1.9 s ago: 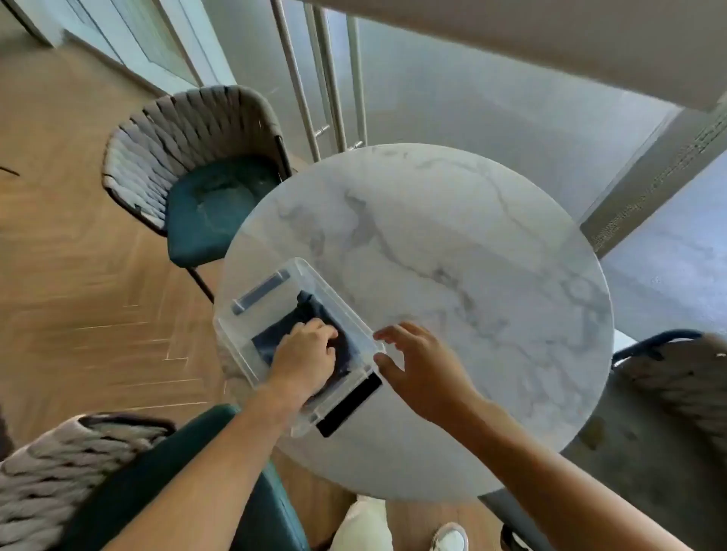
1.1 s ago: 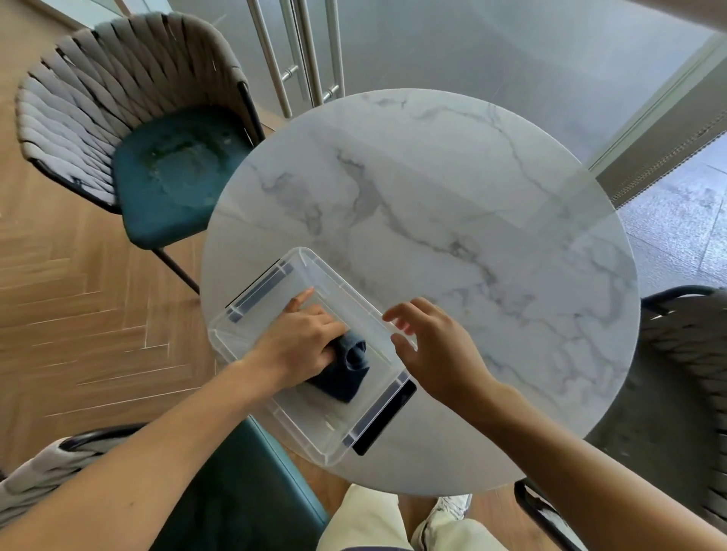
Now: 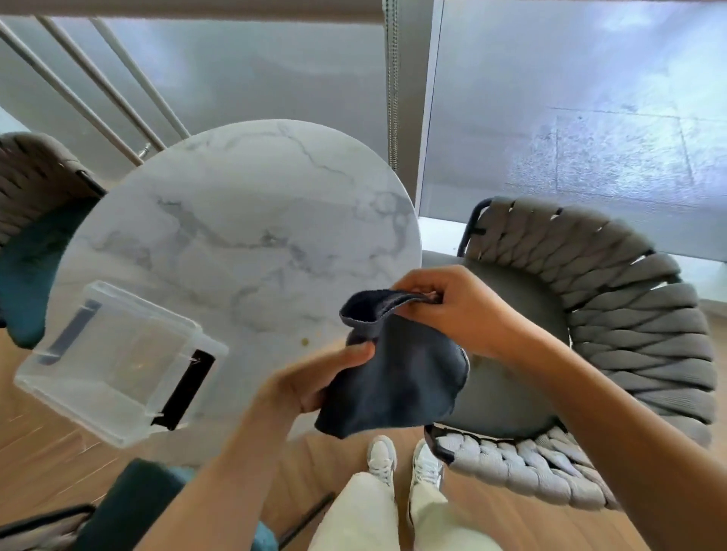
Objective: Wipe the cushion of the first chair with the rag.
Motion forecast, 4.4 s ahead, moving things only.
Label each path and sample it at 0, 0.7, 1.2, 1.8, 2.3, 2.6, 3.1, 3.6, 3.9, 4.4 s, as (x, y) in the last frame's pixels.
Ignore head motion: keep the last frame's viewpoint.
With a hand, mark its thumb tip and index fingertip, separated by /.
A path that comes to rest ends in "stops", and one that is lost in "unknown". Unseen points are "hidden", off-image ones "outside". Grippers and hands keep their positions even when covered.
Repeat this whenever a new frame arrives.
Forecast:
blue rag: (395, 368) (446, 368) (413, 295) (407, 286) (409, 279) (450, 273) (458, 277) (480, 283) (492, 281) (519, 288)
left hand: (389, 364)/(397, 348) (444, 348)/(444, 358) (429, 299)/(413, 282) (424, 275)/(405, 274) (426, 287)/(411, 270) (465, 288)/(457, 270) (470, 292)/(461, 275) (489, 302)/(485, 283) (512, 293)/(502, 273) (534, 307)/(529, 288)
right hand: (394, 306)/(386, 303) (517, 348)/(519, 337) (520, 316)/(520, 308) (514, 294)/(518, 283) (507, 302)/(511, 284) (507, 303)/(513, 283) (529, 311)/(535, 292) (536, 325)/(545, 310) (536, 328)/(544, 313) (535, 330)/(542, 316)

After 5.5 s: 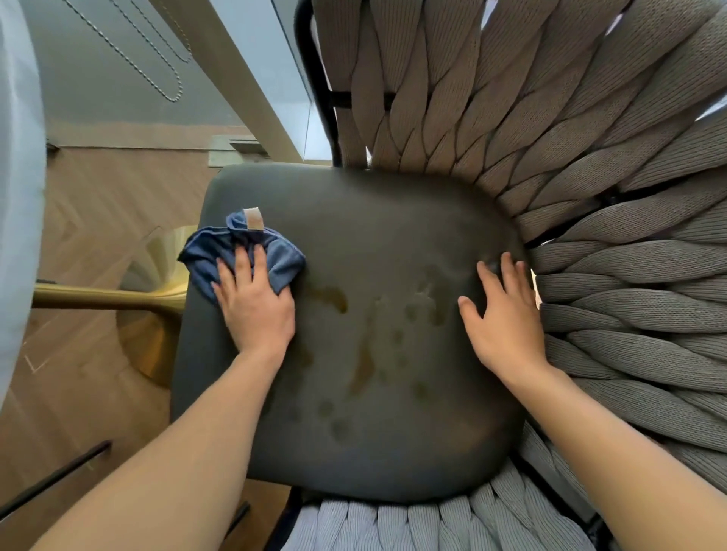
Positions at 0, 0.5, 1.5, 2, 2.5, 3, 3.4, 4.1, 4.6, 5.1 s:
blue rag: (242, 256) (249, 262) (267, 249) (309, 258) (334, 246) (397, 268) (408, 285) (424, 294) (431, 305) (424, 284)
left hand: (282, 283)/(255, 247) (284, 292)/(266, 256) (310, 265)/(293, 227) (341, 286)/(336, 248) (371, 269)/(359, 234) (414, 310)/(421, 268) (423, 335)/(437, 293) (431, 342)/(446, 303) (446, 361)/(461, 321) (445, 340)/(454, 295)
right hand: (464, 294)/(482, 258) (461, 286)/(482, 260) (456, 285)/(479, 261) (456, 282)/(480, 259) (460, 277)/(480, 258) (481, 266)/(482, 260) (486, 261)/(481, 260) (491, 259)/(494, 253) (491, 255)/(494, 249) (503, 257)/(497, 251)

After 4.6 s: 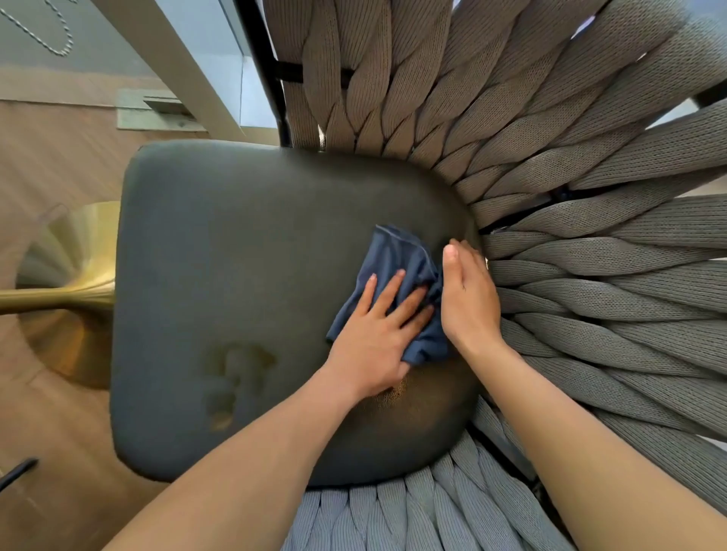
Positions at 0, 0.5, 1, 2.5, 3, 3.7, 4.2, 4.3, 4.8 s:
blue rag: (393, 295) (386, 274) (189, 287) (306, 332) (357, 340) (310, 352) (174, 389) (185, 398) (237, 380)
left hand: (410, 351)/(421, 308) (408, 331)/(415, 284) (224, 325)/(211, 283) (326, 384)/(332, 337) (371, 395)/(380, 348) (312, 401)/(324, 359) (226, 422)/(196, 380) (244, 420)/(207, 384) (247, 435)/(254, 384)
right hand: (452, 248)/(452, 238) (463, 249)/(456, 241) (432, 309)/(432, 292) (423, 315)/(428, 298) (449, 335)/(454, 318) (445, 340)/(451, 318) (436, 338)/(451, 318) stops

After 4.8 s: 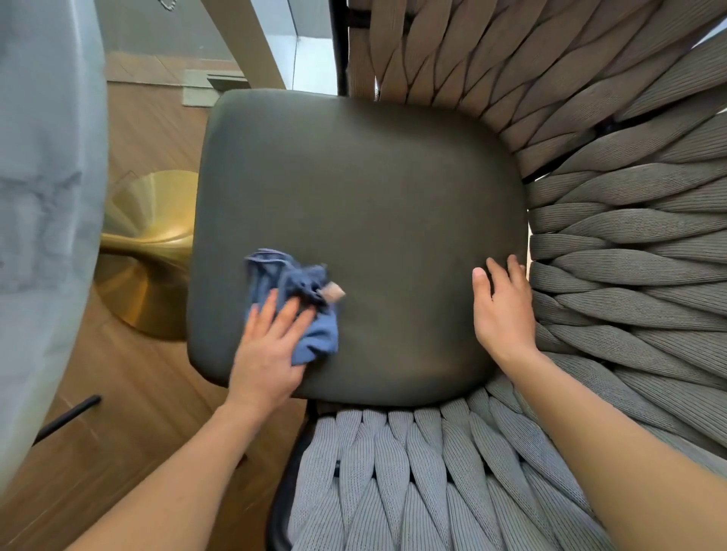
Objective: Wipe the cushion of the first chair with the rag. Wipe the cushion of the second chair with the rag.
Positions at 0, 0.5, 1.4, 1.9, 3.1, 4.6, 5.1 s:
blue rag: (292, 304) (314, 299) (220, 249) (431, 206) outside outside outside
left hand: (300, 352)/(306, 311) (355, 337)/(345, 298) (256, 267)/(233, 235) (447, 251)/(461, 220) outside outside outside
right hand: (480, 269)/(491, 259) (479, 270)/(490, 259) (432, 281)/(446, 258) (491, 266)/(498, 249) outside outside outside

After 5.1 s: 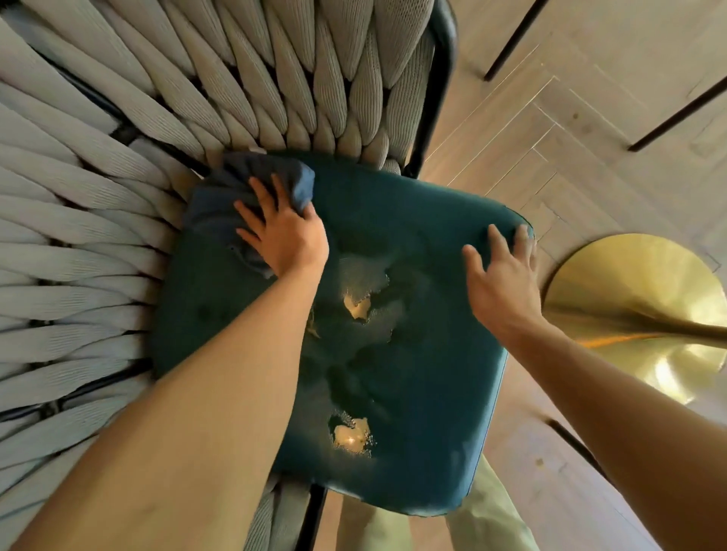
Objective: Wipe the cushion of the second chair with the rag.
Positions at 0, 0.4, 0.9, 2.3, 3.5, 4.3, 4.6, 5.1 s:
blue rag: (248, 204) (232, 223) (261, 208) (408, 230) (234, 248) (319, 277) (418, 278) (407, 268)
left hand: (304, 201)/(274, 176) (283, 216)/(246, 198) (314, 223)/(282, 199) (408, 280)/(415, 235) (284, 261)/(256, 231) (333, 323)/(326, 280) (434, 335)/(431, 286) (428, 325)/(422, 275)
right hand: (472, 244)/(495, 222) (474, 243)/(494, 223) (479, 239)/(494, 223) (543, 270)/(552, 252) (475, 325)/(493, 304) (495, 324)/(502, 302) (496, 325)/(501, 302) (506, 325)/(507, 302)

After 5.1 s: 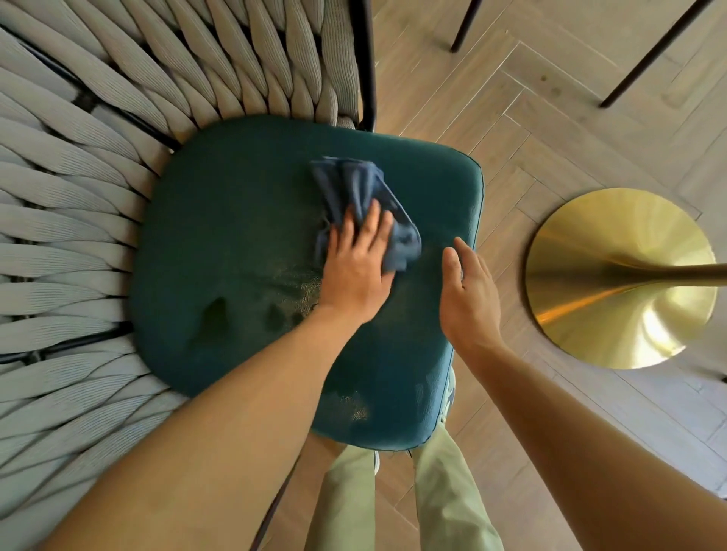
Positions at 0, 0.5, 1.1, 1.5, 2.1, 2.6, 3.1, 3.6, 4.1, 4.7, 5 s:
blue rag: (363, 214) (232, 230) (252, 254) (273, 229) (256, 256) (191, 320) (260, 307) (303, 307) (240, 309) (197, 351) (325, 360)
left hand: (388, 267)/(380, 221) (244, 278)/(238, 234) (298, 282)/(275, 249) (320, 256)/(294, 222) (265, 307)/(263, 263) (246, 307)/(211, 293) (310, 318)/(282, 296) (354, 332)/(329, 301) (257, 350)/(244, 316) (243, 347)/(210, 336) (367, 393)/(342, 359)
right hand: (452, 250)/(458, 235) (421, 262)/(438, 245) (411, 261)/(429, 246) (411, 263)/(428, 246) (408, 266)/(428, 248) (406, 270)/(426, 252) (407, 270)/(425, 251) (411, 268)/(424, 252) stops

